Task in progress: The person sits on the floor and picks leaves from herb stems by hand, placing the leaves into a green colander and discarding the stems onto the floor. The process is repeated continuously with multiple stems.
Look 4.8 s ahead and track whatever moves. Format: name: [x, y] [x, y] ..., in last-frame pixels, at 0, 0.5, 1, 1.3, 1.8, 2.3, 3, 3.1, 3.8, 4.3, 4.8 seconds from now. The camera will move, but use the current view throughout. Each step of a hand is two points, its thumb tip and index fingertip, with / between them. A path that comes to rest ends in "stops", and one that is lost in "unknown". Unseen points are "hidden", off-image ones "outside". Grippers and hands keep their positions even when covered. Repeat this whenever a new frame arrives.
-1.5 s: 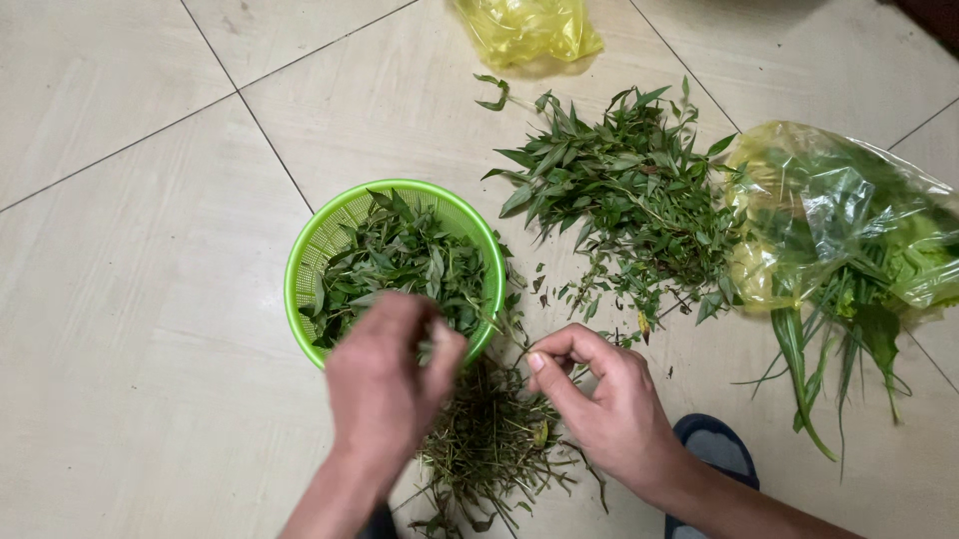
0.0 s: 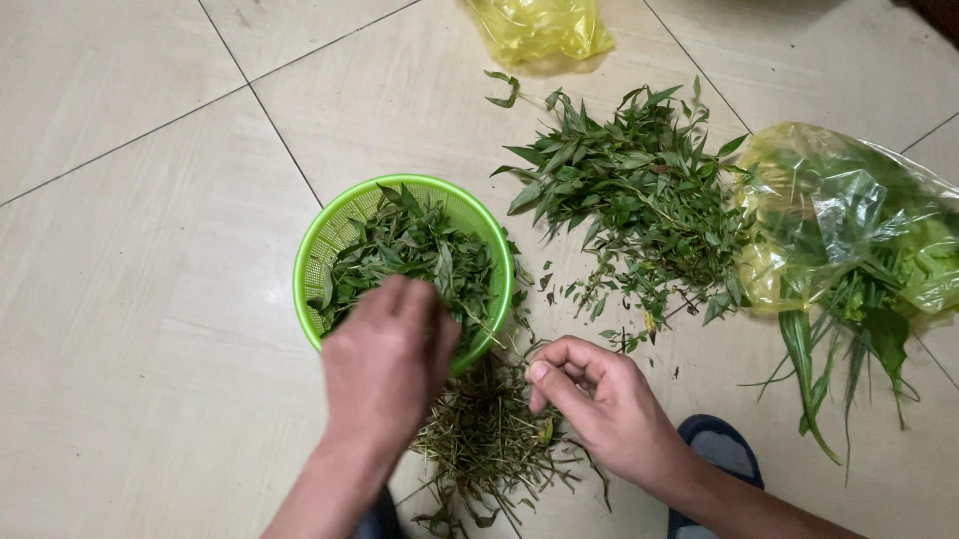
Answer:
thin herb stem: [503, 344] [500, 323] [500, 327] [499, 328] [501, 338] [497, 333] [503, 324] [503, 324] [506, 338] [495, 333] [505, 341]
left hand: [440, 311]/[434, 312] [436, 304]/[448, 287] [470, 319]/[471, 323] [478, 335]/[481, 332] [415, 317]/[427, 322] [465, 318]/[468, 320] [423, 302]/[421, 283] [459, 312]/[446, 290] [394, 300]/[402, 308] [446, 299]/[452, 288] [398, 298]/[404, 302]
right hand: [535, 368]/[531, 394] [541, 364]/[527, 379] [536, 365]/[530, 385] [536, 369]/[528, 385] [540, 367]/[535, 390] [535, 369]/[530, 390] [541, 369]/[536, 369] [541, 370]/[536, 370] [544, 371]/[537, 386] [543, 368]/[531, 380] [546, 371]/[536, 387]

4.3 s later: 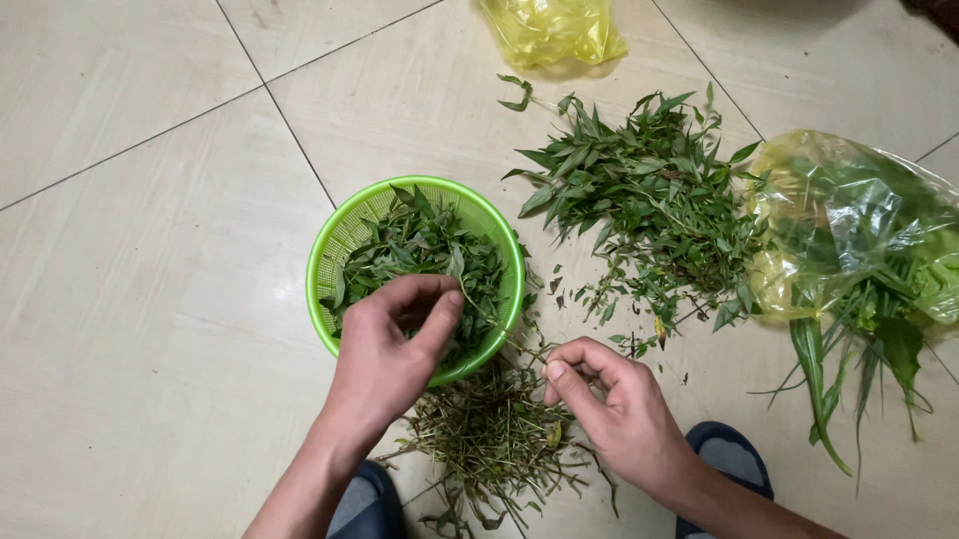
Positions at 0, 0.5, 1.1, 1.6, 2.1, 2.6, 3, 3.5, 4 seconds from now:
branched herb stem: hidden hidden hidden hidden hidden [603, 282] [632, 289] [543, 344] [535, 358]
left hand: [459, 299]/[464, 288] [410, 298]/[416, 301] [467, 312]/[463, 296] [450, 305]/[447, 309] [401, 284]/[396, 253] [428, 303]/[425, 275] [444, 312]/[447, 289] [517, 332]/[529, 322] [513, 364]/[522, 364]
right hand: [553, 370]/[541, 382] [557, 373]/[546, 389] [558, 359]/[553, 388] [546, 372]/[543, 397] [575, 367]/[568, 368] [599, 323]/[592, 340] [635, 314]/[637, 309] [575, 350]/[562, 335] [556, 368]/[540, 351]

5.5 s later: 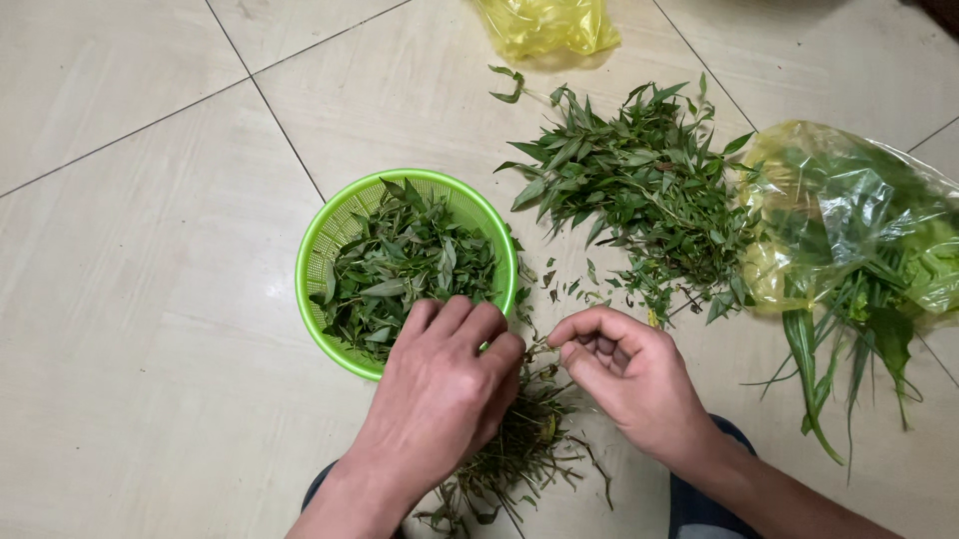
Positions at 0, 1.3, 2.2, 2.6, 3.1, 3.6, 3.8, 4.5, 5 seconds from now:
left hand: [513, 363]/[502, 357] [511, 350]/[521, 340] [400, 272]/[400, 238] [513, 374]/[521, 376] [508, 377]/[508, 389] [405, 267]/[412, 252] [418, 296]/[434, 282] [514, 357]/[495, 355] [503, 363]/[502, 354]
right hand: [561, 351]/[549, 341] [546, 380]/[545, 377] [553, 363]/[545, 372] [550, 360]/[551, 372] [543, 368]/[544, 380] [552, 349]/[557, 375] [552, 348]/[556, 372] [554, 345]/[563, 373] [548, 352]/[563, 382]

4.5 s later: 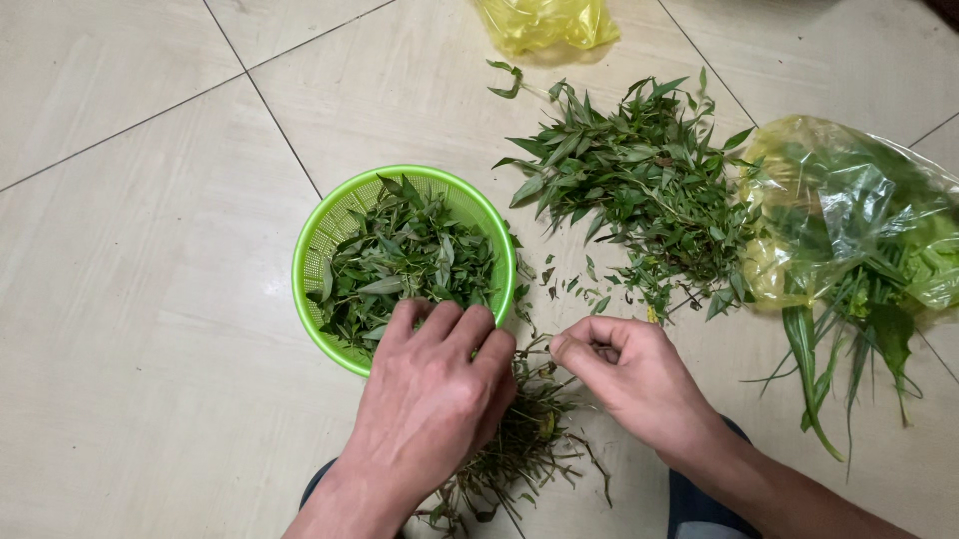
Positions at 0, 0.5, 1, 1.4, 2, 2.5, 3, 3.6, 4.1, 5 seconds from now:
branched herb stem: [526, 352] [527, 353] [524, 352] [522, 348] [523, 341] [520, 341] [523, 335] [523, 335] [526, 331] [519, 320]
left hand: [513, 355]/[493, 353] [501, 361]/[500, 351] [462, 313]/[468, 310] [380, 277]/[392, 257] [492, 330]/[490, 325] [455, 300]/[446, 310] [506, 325]/[490, 297] [498, 316]/[482, 313] [414, 275]/[402, 265] [498, 327]/[495, 323]
right hand: [552, 342]/[562, 370] [547, 349]/[562, 380] [551, 350]/[556, 380] [555, 342]/[547, 366] [556, 336]/[544, 362] [553, 339]/[540, 359] [556, 332]/[544, 350] [550, 334]/[542, 356] [559, 332]/[548, 355] [558, 333]/[556, 353]

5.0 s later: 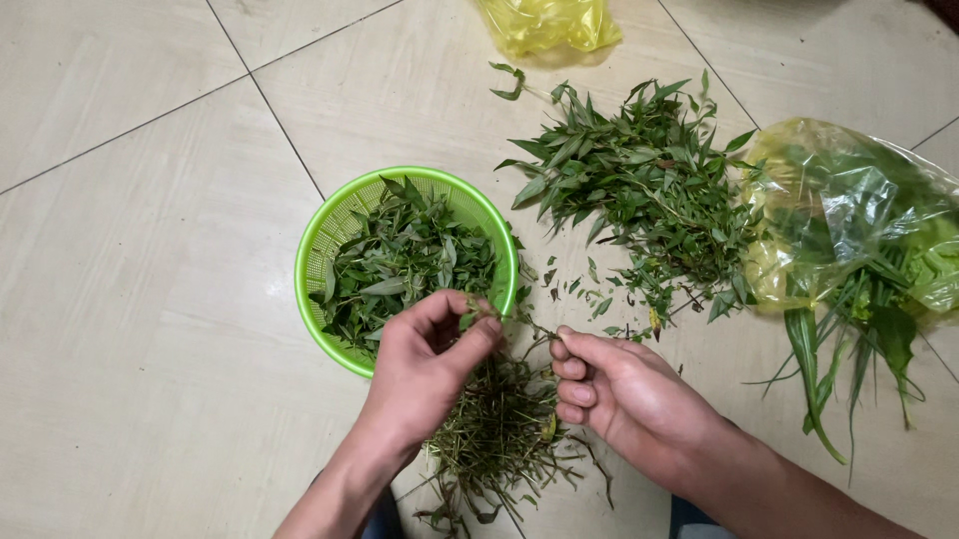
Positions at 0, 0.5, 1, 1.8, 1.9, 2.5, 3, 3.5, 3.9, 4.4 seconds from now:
branched herb stem: [520, 320] [527, 316] [525, 311] [519, 317] [526, 312] [518, 311] [513, 324] [524, 322] [519, 333] [516, 351]
left hand: [499, 328]/[496, 324] [419, 298]/[427, 299] [512, 316]/[493, 275] [430, 296]/[420, 290] [403, 283]/[402, 278] [476, 306]/[483, 312] [437, 299]/[442, 301] [472, 328]/[467, 298] [480, 342]/[473, 312] [468, 319]/[460, 317]
right hand: [559, 333]/[557, 354] [565, 327]/[553, 351] [573, 331]/[568, 344] [573, 330]/[554, 350] [581, 327]/[564, 349] [567, 328]/[558, 349] [558, 335]/[549, 354] [569, 331]/[553, 350] [564, 333]/[551, 351] [546, 347]/[533, 365]

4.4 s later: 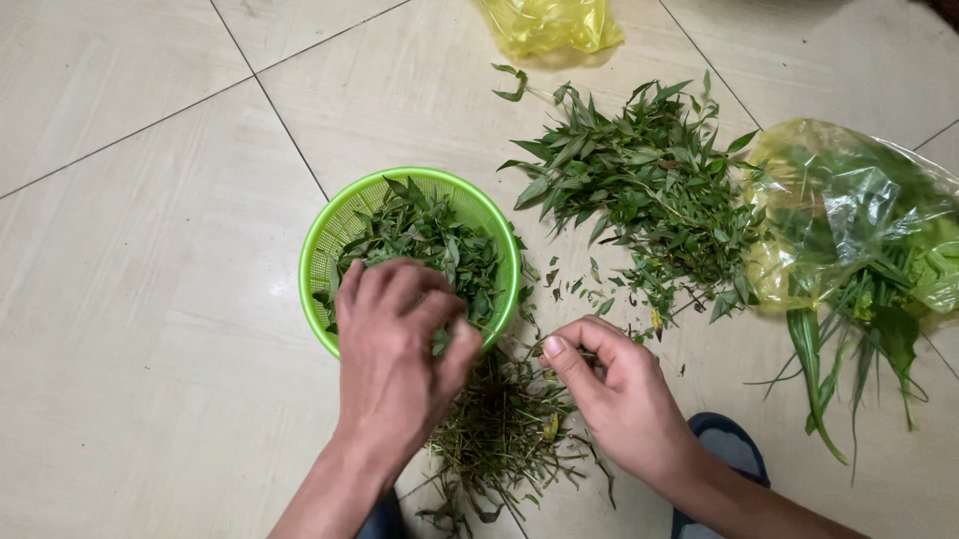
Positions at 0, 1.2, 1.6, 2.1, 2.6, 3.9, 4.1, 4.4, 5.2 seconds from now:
small leafy herb sprig: hidden hidden hidden hidden hidden [658, 298] [656, 300] [622, 324] [535, 340]
left hand: [472, 318]/[463, 317] [414, 330]/[413, 276] [407, 341]/[410, 287] [411, 352]/[416, 306] [423, 352]/[430, 316] [424, 363]/[432, 326] [427, 359]/[435, 323] [496, 346]/[507, 318] [521, 351]/[528, 365]
right hand: [548, 346]/[536, 364] [609, 356]/[600, 361] [712, 240]/[697, 228] [669, 273]/[657, 273] [748, 227]/[735, 215] [667, 309]/[672, 308] [682, 314]/[678, 301] [641, 330]/[637, 315] [631, 296]/[631, 261]

